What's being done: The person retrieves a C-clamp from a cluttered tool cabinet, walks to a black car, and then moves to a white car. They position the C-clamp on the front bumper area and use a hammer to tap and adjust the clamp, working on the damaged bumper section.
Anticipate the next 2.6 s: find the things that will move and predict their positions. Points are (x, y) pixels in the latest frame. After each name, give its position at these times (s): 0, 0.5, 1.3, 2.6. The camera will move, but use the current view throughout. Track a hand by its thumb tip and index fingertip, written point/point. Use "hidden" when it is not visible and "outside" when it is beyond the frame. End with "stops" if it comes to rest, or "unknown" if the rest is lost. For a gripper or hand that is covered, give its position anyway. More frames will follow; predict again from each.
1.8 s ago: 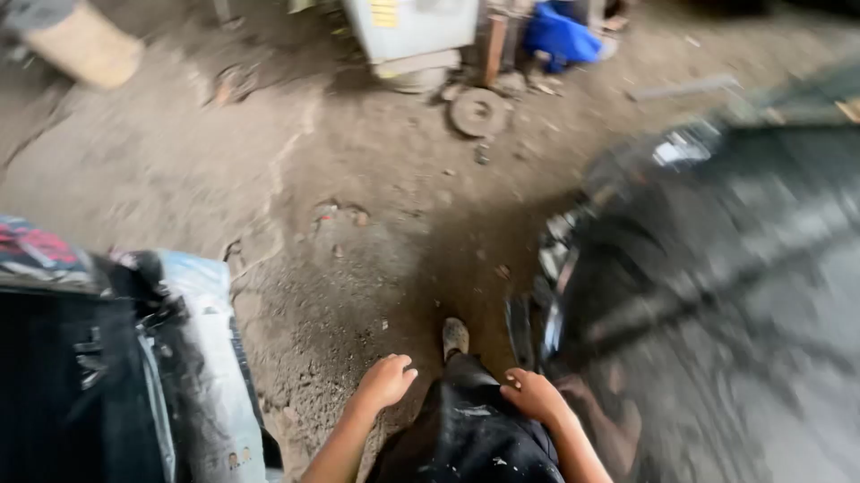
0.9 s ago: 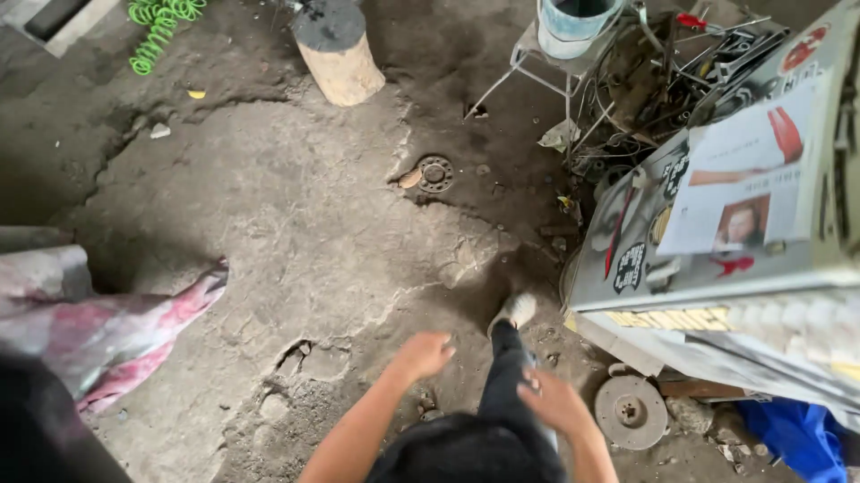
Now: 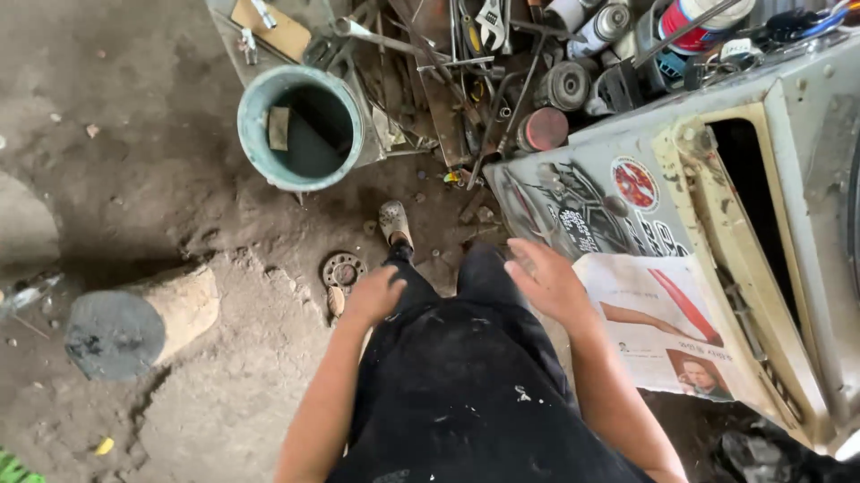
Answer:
sticker-covered fridge cabinet door: (638, 248) (638, 248) (638, 248) (605, 211)
left hand: (403, 284)/(395, 269) (385, 228)/(379, 219) (397, 166)/(392, 161) (383, 161)/(383, 155)
right hand: (511, 267)/(513, 242) (506, 190)/(511, 167) (467, 142)/(475, 126) (676, 124)/(687, 117)

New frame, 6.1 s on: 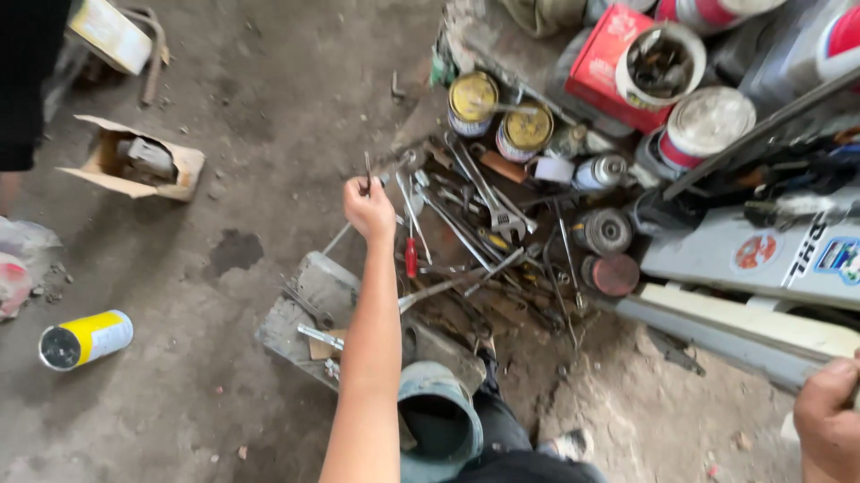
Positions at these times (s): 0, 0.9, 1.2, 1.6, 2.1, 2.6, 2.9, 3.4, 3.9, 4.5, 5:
metal C-clamp: (368, 181) (422, 317) (477, 412) outside outside outside outside outside (637, 414) (641, 400) (643, 405)
sticker-covered fridge cabinet door: (739, 342) outside outside outside outside outside outside outside (769, 458) (776, 450) (745, 441)
left hand: (376, 179)/(369, 186) (398, 307)/(386, 298) (456, 325)/(462, 337) (525, 413)/(533, 419) outside outside outside (607, 469)/(607, 476) (651, 387)/(651, 389) (656, 375)/(655, 372) (664, 388)/(664, 384)
right hand: (847, 395)/(838, 402) (849, 383)/(841, 385) (850, 441)/(848, 444) outside outside outside outside outside (682, 446)/(692, 444) (690, 439)/(694, 439) (696, 440)/(697, 441)

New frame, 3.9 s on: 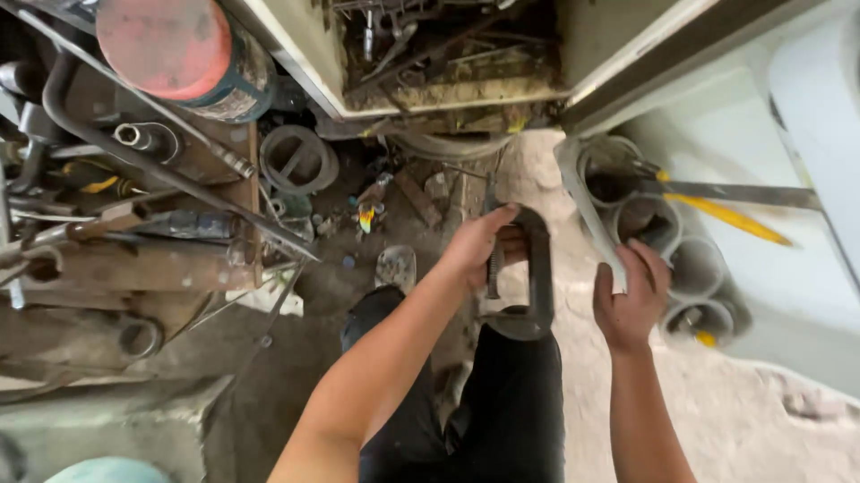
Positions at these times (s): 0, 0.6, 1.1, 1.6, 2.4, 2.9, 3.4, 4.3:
metal C-clamp: (520, 268) (501, 244) (505, 249) (510, 221) (542, 280) (553, 248) (495, 258) outside
sticker-covered fridge cabinet door: (752, 188) (757, 164) (704, 190) (705, 210) (776, 179) (783, 152) outside hidden
left hand: (509, 211)/(520, 214) (488, 184)/(493, 182) (512, 197)/(515, 191) (517, 226)/(510, 207) (539, 294)/(542, 272) (552, 263)/(554, 240) (491, 223)/(492, 216) outside
right hand: (609, 271)/(619, 257) (618, 250)/(621, 246) (633, 244)/(631, 245) (633, 244)/(628, 247) (635, 254)/(634, 254) (631, 249)/(631, 253) (609, 268)/(629, 237) unknown

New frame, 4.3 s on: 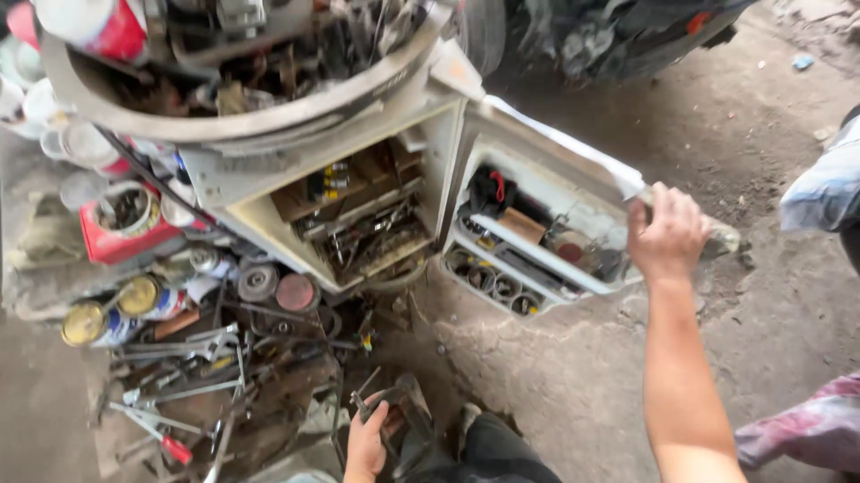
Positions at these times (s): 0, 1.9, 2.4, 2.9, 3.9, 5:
metal C-clamp: (396, 419) hidden (454, 103) (386, 24) outside outside
right hand: (638, 201)/(663, 186) (643, 203)/(644, 212) outside outside outside outside

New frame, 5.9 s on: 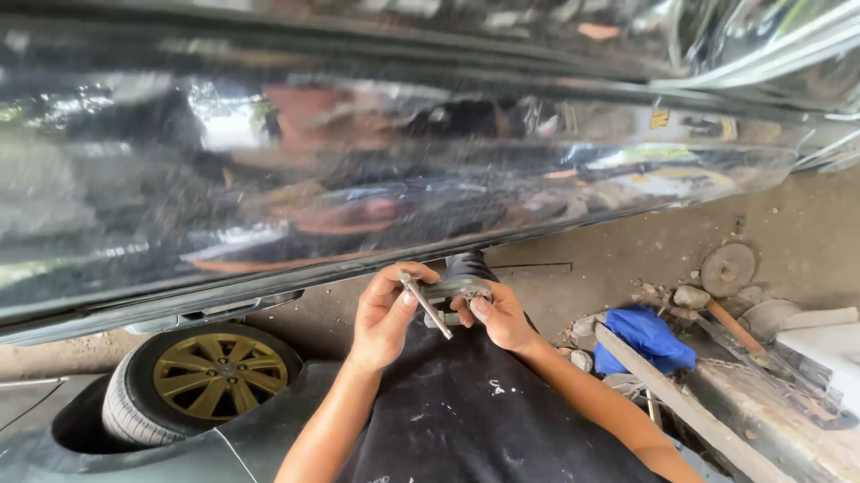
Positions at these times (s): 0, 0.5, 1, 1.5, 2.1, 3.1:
metal C-clamp: (449, 294) (451, 281) (460, 327) (552, 345) (738, 383) outside
left hand: (415, 295)/(422, 275) (440, 286)/(409, 261) (418, 273)/(435, 314) (561, 314)/(564, 292) (789, 364)/(789, 369) outside
right hand: (476, 301)/(457, 305) (480, 284)/(468, 289) (483, 336)/(467, 334) (564, 355)/(543, 351) (715, 388)/(701, 378) outside

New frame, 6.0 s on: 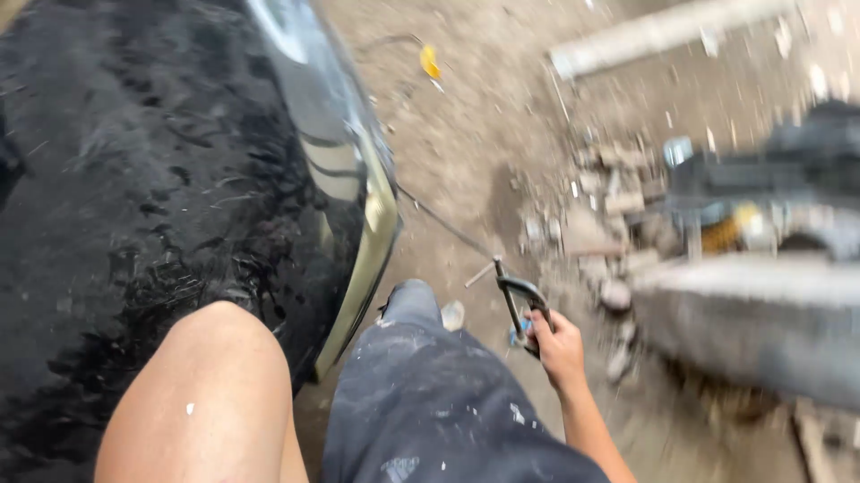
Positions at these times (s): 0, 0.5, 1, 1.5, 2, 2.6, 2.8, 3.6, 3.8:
metal C-clamp: (521, 306) (497, 67) outside outside outside outside outside outside outside
right hand: (535, 319)/(527, 322) (511, 67)/(505, 78) outside outside outside outside outside outside outside

